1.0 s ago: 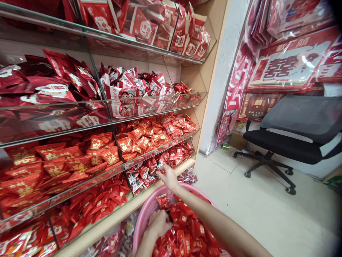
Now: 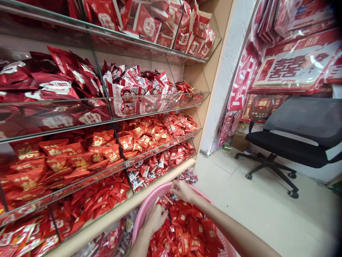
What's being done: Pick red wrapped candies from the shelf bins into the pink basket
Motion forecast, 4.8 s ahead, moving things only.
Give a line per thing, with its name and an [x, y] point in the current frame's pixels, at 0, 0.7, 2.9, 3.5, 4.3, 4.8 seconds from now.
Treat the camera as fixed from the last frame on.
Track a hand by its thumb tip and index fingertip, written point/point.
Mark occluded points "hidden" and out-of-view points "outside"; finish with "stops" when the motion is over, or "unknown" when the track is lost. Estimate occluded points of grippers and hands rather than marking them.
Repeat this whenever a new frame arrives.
red and white wrapped candy: [173, 194] [171, 206] hidden hidden hidden hidden
red and white wrapped candy: hidden hidden [165, 195] [161, 203] hidden hidden
red and white wrapped candy: hidden hidden hidden hidden [160, 169] [166, 178]
left hand: [166, 210]/[163, 219] [164, 217]/[163, 220] [165, 225]/[167, 230] [165, 225]/[165, 227] stops
right hand: [172, 190]/[173, 191] [172, 198]/[175, 201] [172, 191]/[175, 198] [167, 203]/[170, 206] [158, 167]/[157, 170] [170, 175]/[168, 179]

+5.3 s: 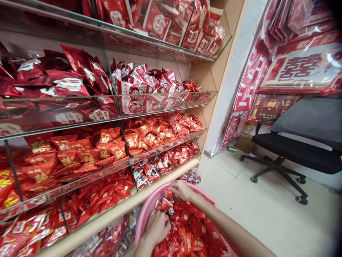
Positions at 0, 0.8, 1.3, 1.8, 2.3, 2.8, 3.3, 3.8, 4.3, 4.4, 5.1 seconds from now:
red and white wrapped candy: hidden [166, 166] [172, 186] [167, 194] [167, 196] hidden hidden hidden hidden hidden hidden
red and white wrapped candy: hidden hidden hidden hidden hidden [167, 164] [176, 193] [175, 209] hidden hidden hidden
right hand: [169, 187]/[173, 194] [165, 163]/[166, 169] [177, 180]/[176, 185] [170, 189]/[171, 194] [168, 165]/[169, 170] [166, 161]/[167, 168] [178, 192]/[184, 200] [176, 203]/[179, 206] [160, 177]/[160, 177] [158, 178]/[160, 180] [158, 174]/[161, 174]

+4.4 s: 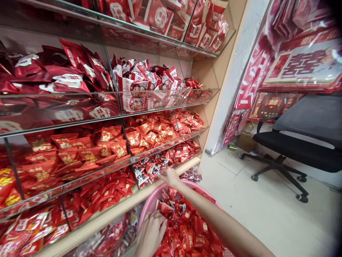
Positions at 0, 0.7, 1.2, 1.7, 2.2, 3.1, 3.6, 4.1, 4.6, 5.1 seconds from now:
red and white wrapped candy: hidden [161, 173] [169, 175] [176, 191] hidden hidden hidden hidden hidden hidden
red and white wrapped candy: hidden hidden hidden hidden hidden [163, 167] [173, 192] [173, 193] hidden hidden
right hand: [160, 177]/[161, 178] [159, 172]/[162, 172] [173, 173]/[175, 174] [178, 189]/[179, 189] [155, 166]/[159, 169] [162, 166]/[164, 169] [174, 189]/[176, 190] [180, 189]/[181, 191] [175, 190]/[177, 191] [165, 161]/[168, 166]

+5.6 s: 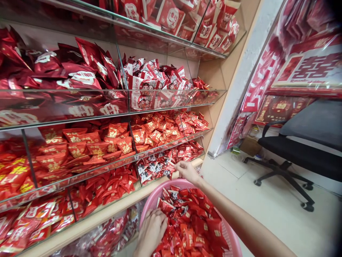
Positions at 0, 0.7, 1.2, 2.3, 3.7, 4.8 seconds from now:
red and white wrapped candy: [172, 168] [169, 188] [163, 193] hidden hidden hidden
right hand: [174, 166]/[177, 171] [171, 183]/[175, 190] [167, 190]/[169, 195] [149, 173]/[151, 177] [178, 189]/[179, 191] [146, 171]/[146, 175]

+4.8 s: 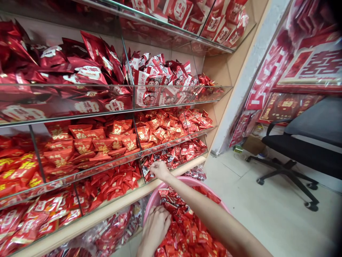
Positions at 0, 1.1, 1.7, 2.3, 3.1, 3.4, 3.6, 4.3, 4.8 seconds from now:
red and white wrapped candy: [150, 173] [189, 199] [187, 202] hidden hidden hidden hidden hidden hidden
red and white wrapped candy: hidden hidden hidden hidden hidden [169, 164] [173, 174] [184, 206] [184, 209]
left hand: [169, 214]/[172, 220] [170, 213]/[173, 219] [170, 213]/[172, 219] [170, 214]/[172, 220] [170, 214]/[172, 220] [170, 214]/[172, 219] [170, 213]/[174, 219] [181, 208]/[179, 202] [186, 217]/[179, 200]
right hand: [150, 168]/[150, 172] [194, 193]/[193, 198] [194, 205]/[198, 212] [173, 195]/[176, 196] [155, 166]/[156, 168] [168, 168]/[167, 170] [181, 180]/[180, 183] [192, 216]/[189, 215] [188, 207]/[187, 213]

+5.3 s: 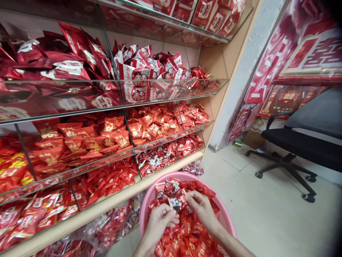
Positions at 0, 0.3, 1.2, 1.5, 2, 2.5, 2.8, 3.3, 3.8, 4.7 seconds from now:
red and white wrapped candy: hidden hidden hidden hidden hidden [164, 161] [167, 183] [170, 188] hidden hidden
left hand: [177, 209]/[174, 215] [169, 204]/[169, 205] [155, 200]/[151, 188] stops
right hand: [186, 195]/[185, 200] [189, 191]/[187, 196] [176, 201]/[174, 200] [161, 167]/[160, 168] [154, 156]/[156, 159] [161, 157]/[164, 160] [167, 177]/[171, 177] [178, 188]/[176, 190] [177, 189]/[178, 192] [157, 152]/[157, 154]

